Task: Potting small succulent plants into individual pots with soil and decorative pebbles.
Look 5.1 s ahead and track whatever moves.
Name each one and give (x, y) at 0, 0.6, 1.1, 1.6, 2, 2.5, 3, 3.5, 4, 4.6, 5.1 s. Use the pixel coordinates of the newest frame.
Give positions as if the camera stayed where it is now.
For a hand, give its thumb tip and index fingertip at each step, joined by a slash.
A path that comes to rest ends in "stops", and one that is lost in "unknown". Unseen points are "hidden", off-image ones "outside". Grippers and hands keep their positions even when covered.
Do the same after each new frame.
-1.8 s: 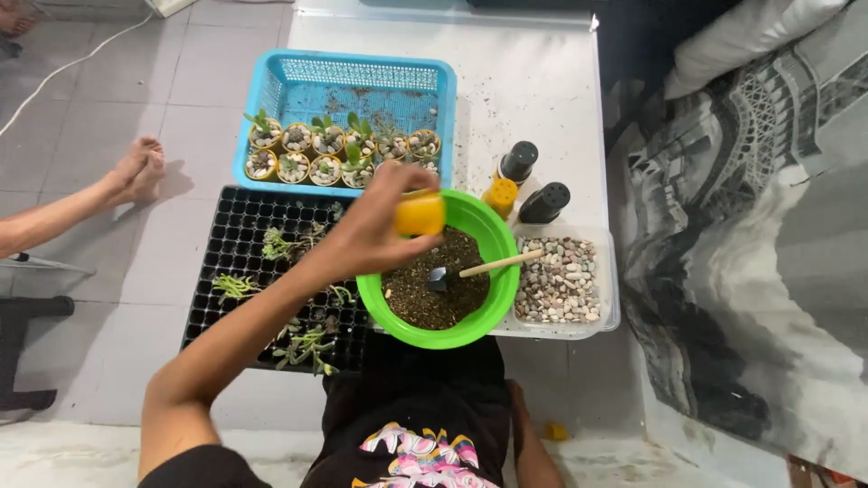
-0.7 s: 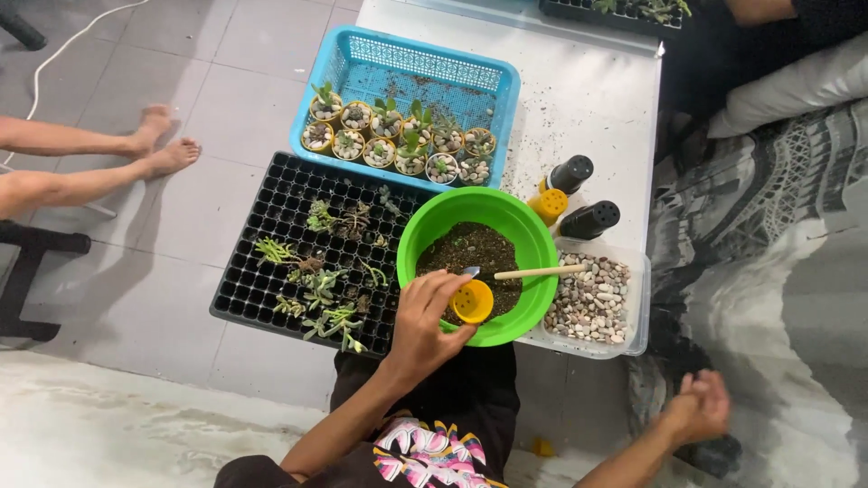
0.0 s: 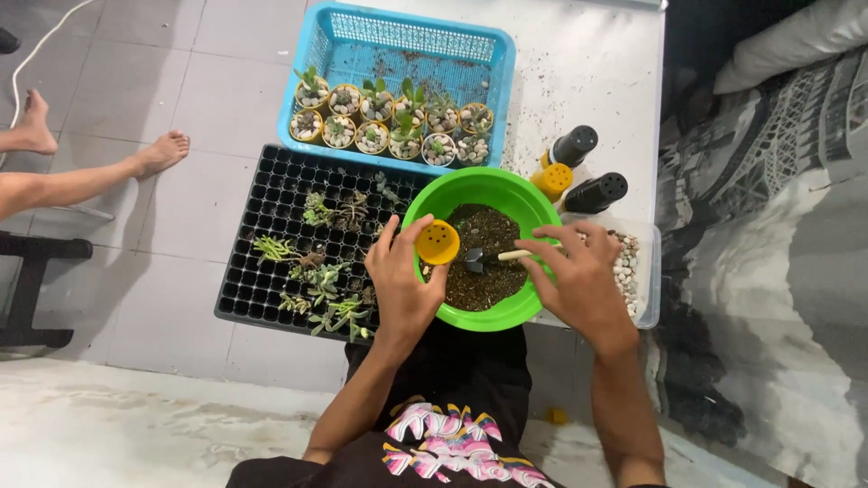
small yellow plastic pot: (437, 243) (437, 247) (441, 251) (444, 252) (448, 253) (441, 243) (445, 246) (442, 248) (454, 254) (442, 245) (443, 244)
mini trowel with wooden handle: (519, 253) (532, 229) (513, 245) (511, 248) (508, 248) (518, 225) (512, 251) (511, 255) (514, 248) (517, 241) (511, 248)
left hand: (448, 260)/(428, 219) (440, 268)/(436, 222) (427, 271)/(444, 229) (429, 273)/(452, 232) (436, 274)/(454, 234) (442, 267)/(438, 223) (436, 269)/(445, 225) (431, 269)/(450, 226) (445, 274)/(461, 232) (439, 268)/(444, 222) (439, 268)/(445, 221)
right hand: (525, 256)/(521, 245) (515, 241)/(504, 238) (480, 264)/(489, 264) (483, 266)/(494, 261) (492, 252)/(500, 253) (514, 226)/(518, 224) (476, 264)/(488, 265) (474, 276)/(492, 269) (486, 242)/(506, 249) (487, 234)/(504, 237) (476, 269)/(484, 253)

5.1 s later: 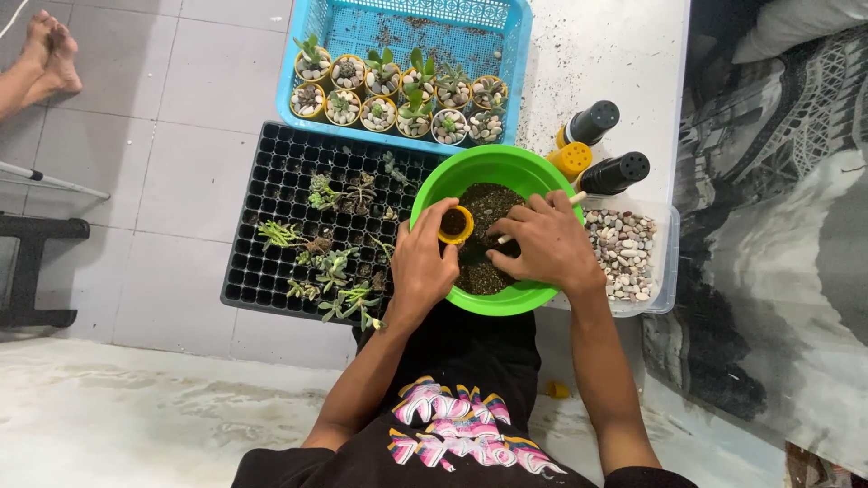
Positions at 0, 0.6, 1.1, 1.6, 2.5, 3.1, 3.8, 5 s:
mini trowel with wooden handle: (526, 228) (533, 221) (533, 228) (532, 228) (536, 215) (542, 216) (528, 232) (530, 220)
left hand: (450, 248)/(458, 200) (450, 249)/(457, 201) (448, 249)/(466, 202) (445, 254)/(474, 210) (449, 254)/(461, 206) (455, 246)/(450, 202) (456, 252)/(464, 206) (459, 254)/(466, 208)
right hand: (488, 250)/(496, 233) (496, 229)/(495, 226) (492, 250)/(498, 248) (496, 249)/(500, 245) (508, 212)/(517, 221) (501, 221)/(507, 219) (484, 261)/(490, 254) (497, 223)/(509, 226)

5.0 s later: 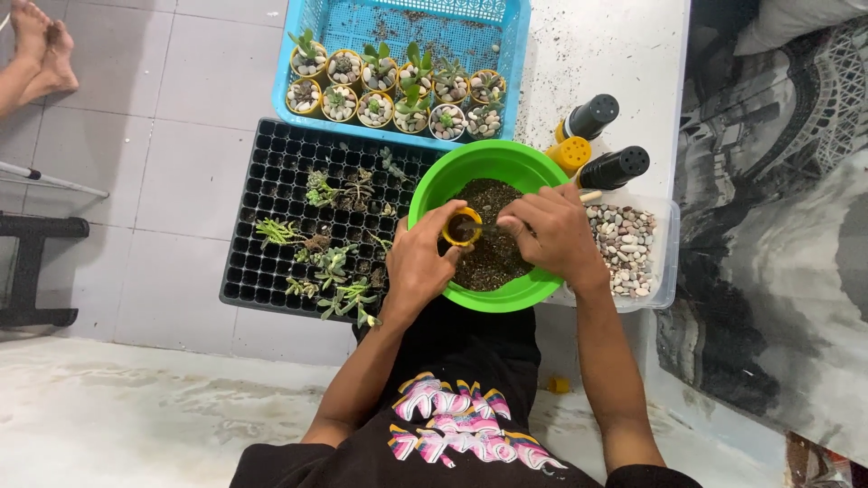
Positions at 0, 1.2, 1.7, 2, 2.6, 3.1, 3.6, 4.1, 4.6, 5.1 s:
mini trowel with wooden handle: (529, 216) (529, 225) (527, 230) (528, 225) (535, 216) (535, 219) (528, 230) (530, 227) (537, 205) (591, 217)
right hand: (496, 219)/(508, 222) (489, 258)/(492, 252) (480, 257)/(485, 253) (486, 244)/(489, 240) (502, 208)/(506, 208) (496, 227)/(494, 232) (487, 261)/(490, 256) (489, 255)/(489, 247) (493, 227)/(507, 230) (542, 224)/(548, 228)

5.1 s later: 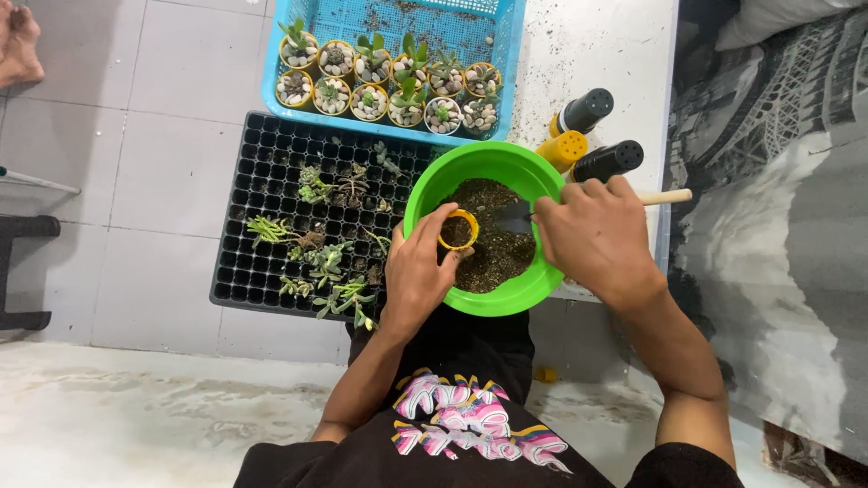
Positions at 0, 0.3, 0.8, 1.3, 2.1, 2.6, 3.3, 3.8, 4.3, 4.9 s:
mini trowel with wooden handle: (591, 207) (566, 224) (530, 239) (601, 212) (588, 200) (573, 216) (556, 211) (529, 236) (594, 210) (571, 188)
left hand: (461, 254)/(456, 204) (462, 250)/(449, 201) (470, 246)/(446, 207) (478, 264)/(464, 213) (473, 268)/(464, 217) (492, 264)/(462, 219) (479, 249)/(449, 210) (473, 248)/(447, 208) (476, 261)/(460, 215) (475, 262)/(459, 216)
right hand: (543, 215)/(548, 220) (537, 228)/(534, 236) (493, 253)/(492, 251) (543, 230)/(542, 225) (529, 224)/(544, 222) (519, 231)/(533, 229) (521, 218)/(527, 222) (489, 254)/(495, 254) (537, 226)/(544, 232) (521, 208)/(524, 206)

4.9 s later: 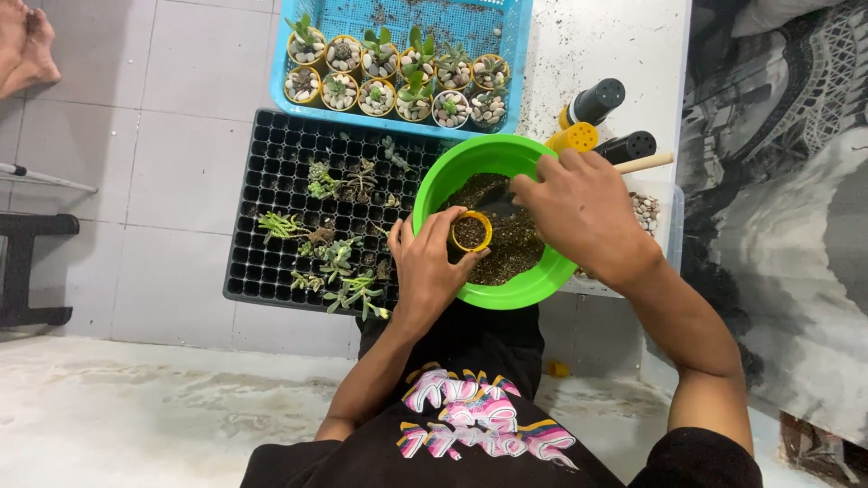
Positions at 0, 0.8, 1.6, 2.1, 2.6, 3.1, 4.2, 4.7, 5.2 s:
mini trowel with wooden handle: (576, 182) (529, 206) (578, 204) (562, 214) (544, 239) (594, 205) (546, 239) (580, 209) (569, 210)
right hand: (526, 202)/(529, 200) (492, 222)/(490, 222) (534, 216)/(537, 216) (527, 225)/(534, 229) (502, 256)/(502, 258) (538, 216)/(542, 219) (500, 255)/(504, 257) (525, 219)/(527, 212) (517, 209)/(512, 202)

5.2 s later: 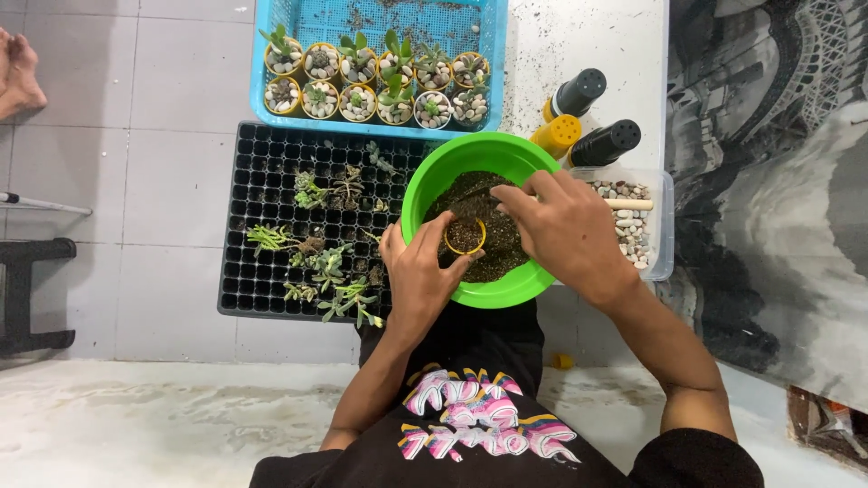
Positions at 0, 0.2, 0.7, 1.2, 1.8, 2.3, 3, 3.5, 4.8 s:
small yellow plastic pot: (464, 235) (463, 234) (464, 237) (475, 238) hidden hidden (471, 223) (473, 225) (486, 227)
mini trowel with wooden handle: (555, 203) (554, 207) (555, 231) hidden hidden hidden hidden (553, 236) (553, 236)
small pale green succulent cutting: (298, 259) (298, 259) (298, 259) (298, 259) hidden hidden hidden hidden (500, 218)
left hand: (467, 260)/(452, 213) (467, 259)/(452, 213) (477, 258)/(451, 214) (492, 256)/(471, 239) (488, 250)/(469, 238) (479, 249)/(461, 253) (479, 244)/(465, 258) (484, 252)/(466, 267) (490, 247)/(482, 229)
right hand: (502, 206)/(498, 199) (506, 206)/(501, 198) (518, 234)/(510, 226) (471, 197)/(462, 184) (287, 242)/(299, 228) (295, 243)/(315, 233) (304, 247)/(301, 244) (297, 232)/(309, 251) (521, 209)/(523, 215)

